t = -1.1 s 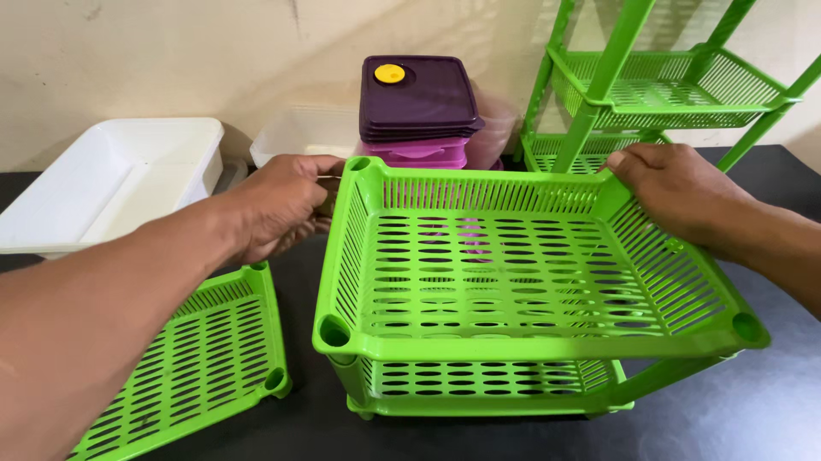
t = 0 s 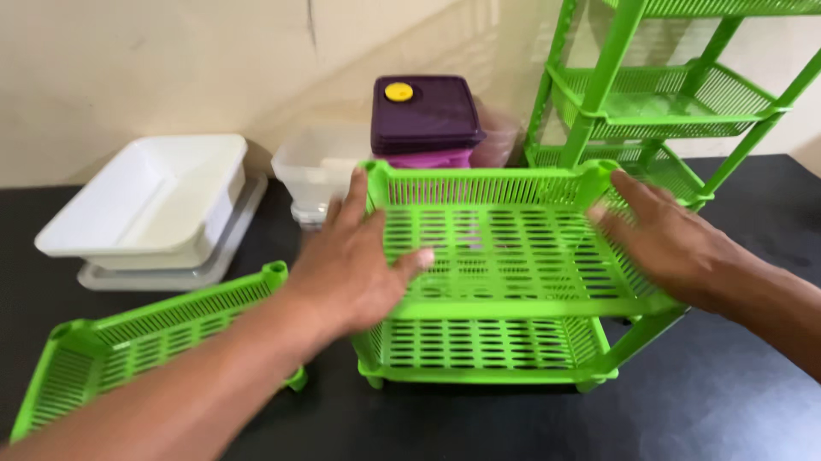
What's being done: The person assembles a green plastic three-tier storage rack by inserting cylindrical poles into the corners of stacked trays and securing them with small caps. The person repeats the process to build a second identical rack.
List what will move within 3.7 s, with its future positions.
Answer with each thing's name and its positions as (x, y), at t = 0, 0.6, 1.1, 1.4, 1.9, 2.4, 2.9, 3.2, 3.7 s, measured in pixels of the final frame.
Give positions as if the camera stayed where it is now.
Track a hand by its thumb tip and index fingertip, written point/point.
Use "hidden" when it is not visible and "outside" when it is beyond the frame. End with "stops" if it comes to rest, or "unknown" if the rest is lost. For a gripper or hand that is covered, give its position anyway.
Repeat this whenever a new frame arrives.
small green cap: hidden hidden hidden hidden (672, 258) (672, 258) (672, 258) (672, 258) (655, 287)
small green cap: hidden (618, 305) (618, 305) (618, 305) (618, 305) (638, 305) hidden hidden hidden
left hand: (430, 238)/(389, 171) (296, 245)/(271, 228) (245, 450)/(233, 414) (315, 326)/(292, 301) (460, 455)/(454, 441) (616, 380)/(610, 347) (621, 310)/(608, 313) (619, 295)/(617, 303) (637, 310)/(645, 311)
right hand: (590, 180)/(618, 159) (545, 150)/(589, 117) (506, 168)/(519, 160) (706, 169)/(699, 169) (658, 325)/(650, 305) (614, 332)/(597, 302) (628, 325)/(613, 309) (648, 290)/(647, 281) (647, 289)/(644, 280)

